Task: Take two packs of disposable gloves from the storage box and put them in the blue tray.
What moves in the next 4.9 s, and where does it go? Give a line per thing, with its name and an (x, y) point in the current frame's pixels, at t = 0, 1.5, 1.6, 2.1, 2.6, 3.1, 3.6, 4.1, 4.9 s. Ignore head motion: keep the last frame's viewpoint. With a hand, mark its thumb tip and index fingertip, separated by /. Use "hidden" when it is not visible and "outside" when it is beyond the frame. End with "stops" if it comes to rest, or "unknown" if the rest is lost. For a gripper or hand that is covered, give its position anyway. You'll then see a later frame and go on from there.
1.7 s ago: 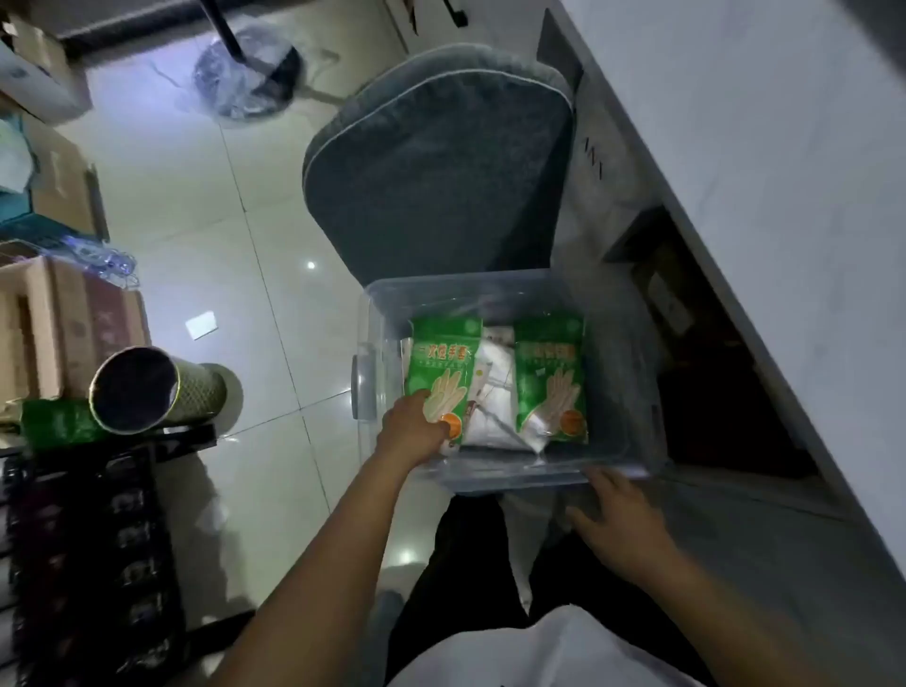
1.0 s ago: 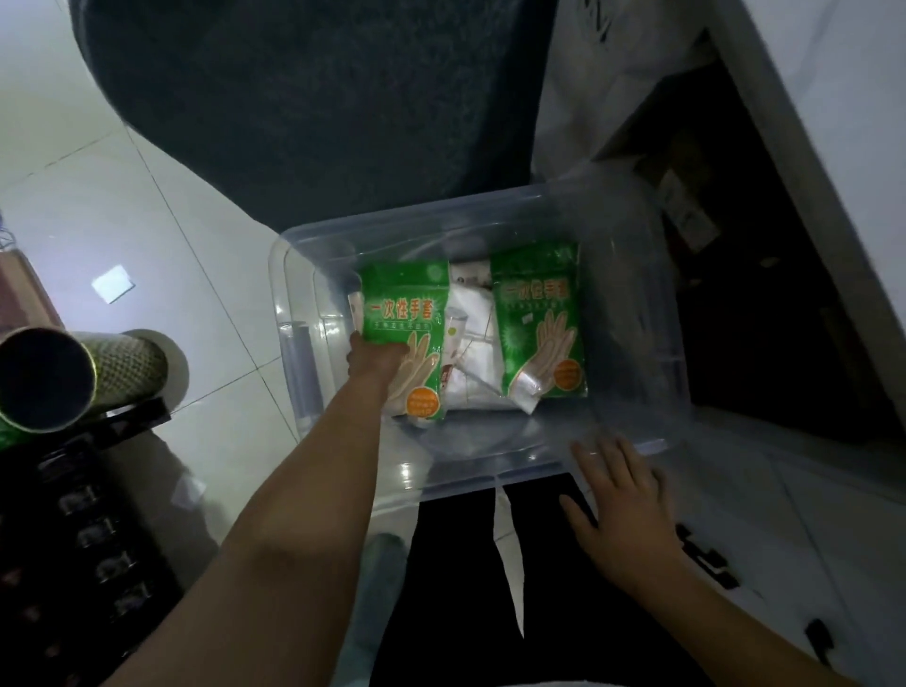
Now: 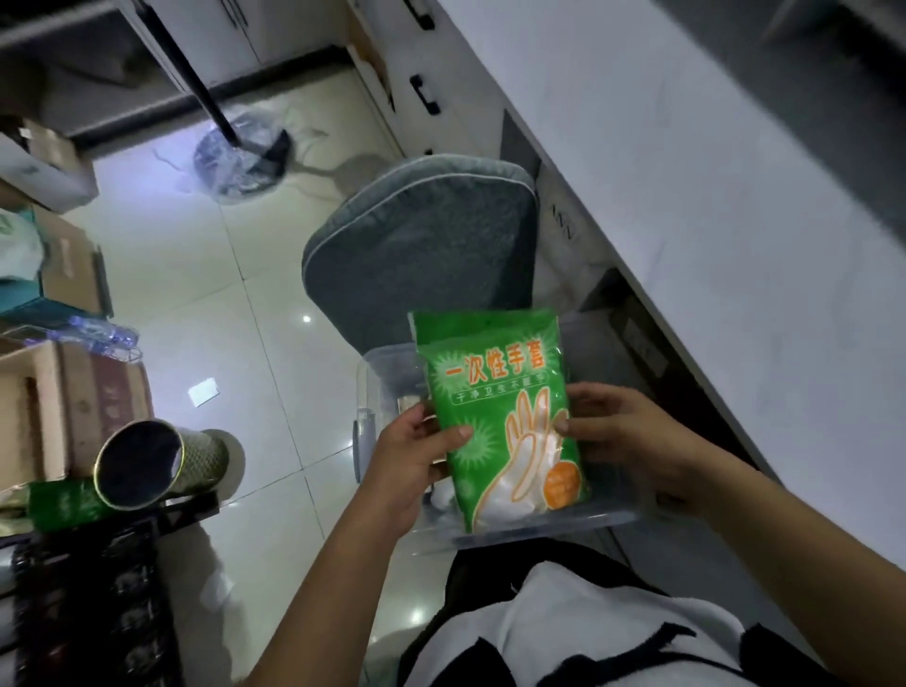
green pack of disposable gloves: (500, 418) (631, 528) (634, 531) (629, 498) (630, 452) (821, 576) outside outside outside
green pack of disposable gloves: hidden (545, 419) (546, 418) (521, 415) (537, 449) (705, 520) hidden hidden hidden
left hand: (469, 432)/(462, 405) (544, 443)/(521, 436) (534, 443)/(530, 439) (510, 447)/(504, 426) (560, 476)/(562, 430) (782, 617)/(758, 531) outside outside outside
right hand: (555, 435)/(544, 404) (650, 560)/(650, 538) (653, 564)/(654, 542) (655, 527)/(653, 505) (697, 476)/(687, 467) (880, 611)/(862, 600) outside outside unknown

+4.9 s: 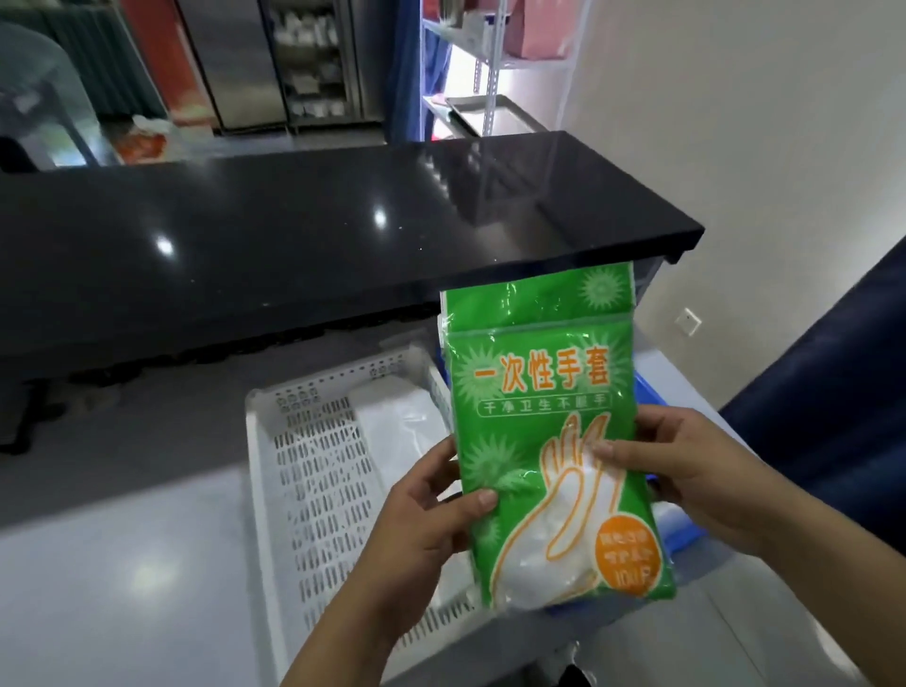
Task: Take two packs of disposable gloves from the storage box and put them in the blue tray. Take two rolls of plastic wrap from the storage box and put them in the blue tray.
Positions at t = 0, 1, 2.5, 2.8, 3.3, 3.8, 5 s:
green pack of disposable gloves: (552, 436) (632, 287) (524, 335) (525, 334) (530, 338) (530, 338) hidden
green pack of disposable gloves: hidden (596, 241) (452, 339) (452, 339) (459, 352) (459, 352) hidden
left hand: (497, 497)/(490, 433) (549, 373)/(519, 362) (533, 371)/(499, 340) (536, 368)/(500, 338) (593, 443)/(540, 399) outside outside
right hand: (599, 457)/(578, 427) (668, 275)/(652, 262) (553, 363)/(533, 330) (560, 352)/(541, 322) (608, 396)/(584, 353) outside outside

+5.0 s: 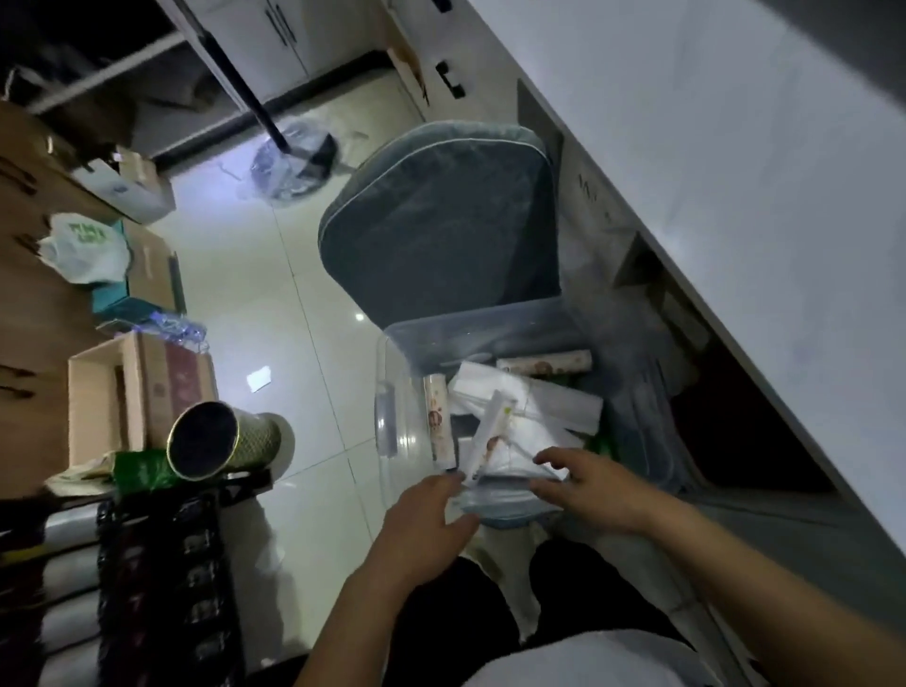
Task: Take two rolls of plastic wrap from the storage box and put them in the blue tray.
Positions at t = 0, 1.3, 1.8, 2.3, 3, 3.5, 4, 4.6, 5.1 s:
roll of plastic wrap: (487, 436) (481, 417) (484, 427) (586, 469) (581, 469) (623, 477) outside outside hidden
roll of plastic wrap: (439, 421) (439, 421) (439, 421) (437, 410) (450, 412) (467, 416) (523, 494) outside outside
left hand: (478, 506)/(469, 466) (495, 424)/(484, 408) (480, 422)/(483, 420) (472, 434)/(430, 425) (474, 428)/(453, 429) (489, 452)/(472, 414) (512, 552)/(525, 488) outside outside
right hand: (527, 481)/(532, 456) (521, 460)/(537, 434) (482, 452)/(483, 422) (572, 507)/(584, 481) (581, 503)/(597, 472) (606, 506)/(623, 478) outside outside unknown

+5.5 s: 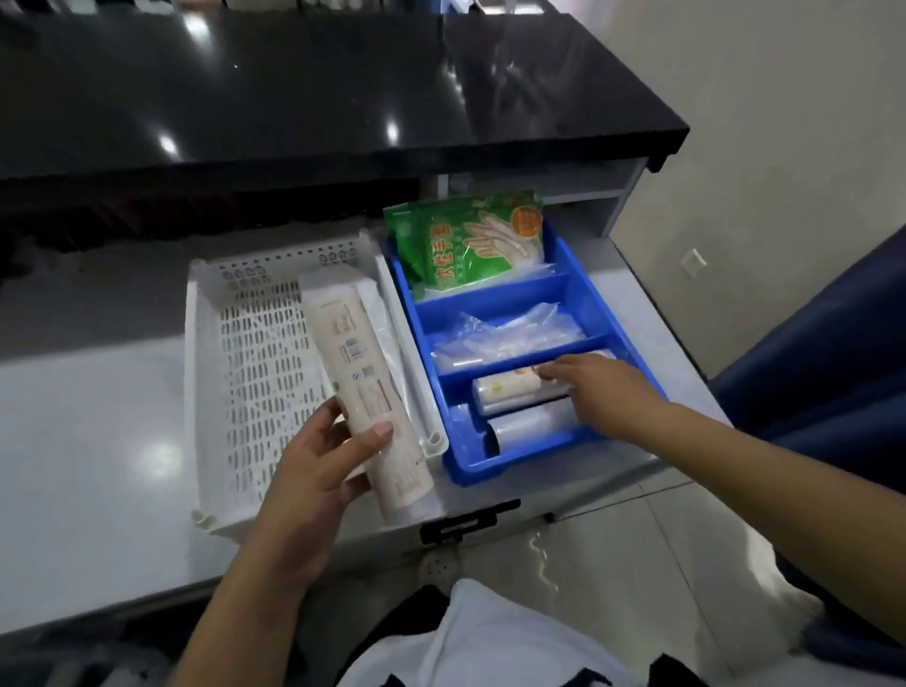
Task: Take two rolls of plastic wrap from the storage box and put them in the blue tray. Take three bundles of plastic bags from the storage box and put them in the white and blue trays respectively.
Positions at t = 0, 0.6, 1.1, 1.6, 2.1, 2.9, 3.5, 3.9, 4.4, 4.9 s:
roll of plastic wrap: (538, 382) (540, 384) (555, 364) stops
roll of plastic wrap: (368, 401) (454, 344) (523, 344) (576, 380) (562, 383) stops
left hand: (385, 433)/(376, 390) (462, 363)/(458, 330) (537, 365)/(527, 315) (566, 396)/(572, 354) (572, 410)/(545, 349) outside/(451, 668) outside outside outside outside
right hand: (581, 392)/(536, 370) (580, 392)/(575, 389) (593, 392)/(570, 375) (664, 393)/(650, 357) (642, 416)/(627, 368) (542, 679)/(507, 635) outside outside outside outside

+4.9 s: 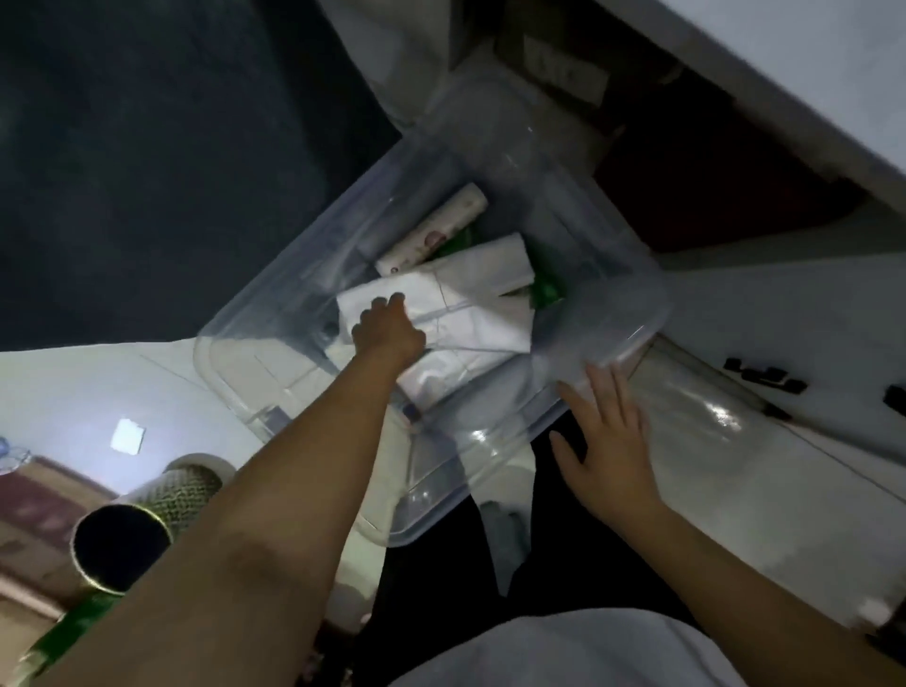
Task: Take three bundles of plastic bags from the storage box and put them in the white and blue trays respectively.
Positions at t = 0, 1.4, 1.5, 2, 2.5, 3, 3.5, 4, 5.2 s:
bundle of white plastic bags: (436, 286) (564, 307) (727, 247) outside outside outside outside outside outside
bundle of white plastic bags: (474, 329) hidden hidden hidden hidden hidden hidden hidden (427, 318)
left hand: (421, 332)/(398, 294) (600, 421)/(534, 311) (824, 399)/(707, 245) unknown
right hand: (555, 436)/(560, 387) (679, 378)/(652, 287) (857, 328)/(862, 214) unknown

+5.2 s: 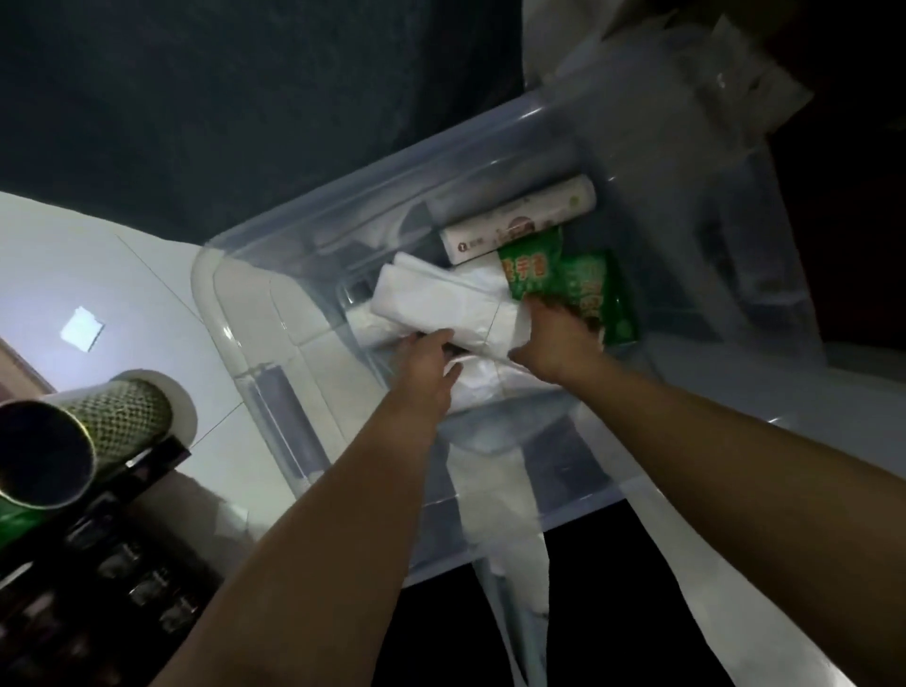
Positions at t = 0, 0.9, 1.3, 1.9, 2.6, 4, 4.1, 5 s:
bundle of white plastic bags: (474, 314) (562, 340) hidden hidden hidden hidden hidden hidden
small bundle of white plastic bags: (493, 382) (493, 382) (493, 382) (493, 382) (493, 382) (493, 382) (493, 382) (518, 372)
left hand: (454, 335)/(448, 332) (526, 391)/(505, 275) unknown
right hand: (510, 356)/(525, 304) (673, 481)/(655, 397) unknown

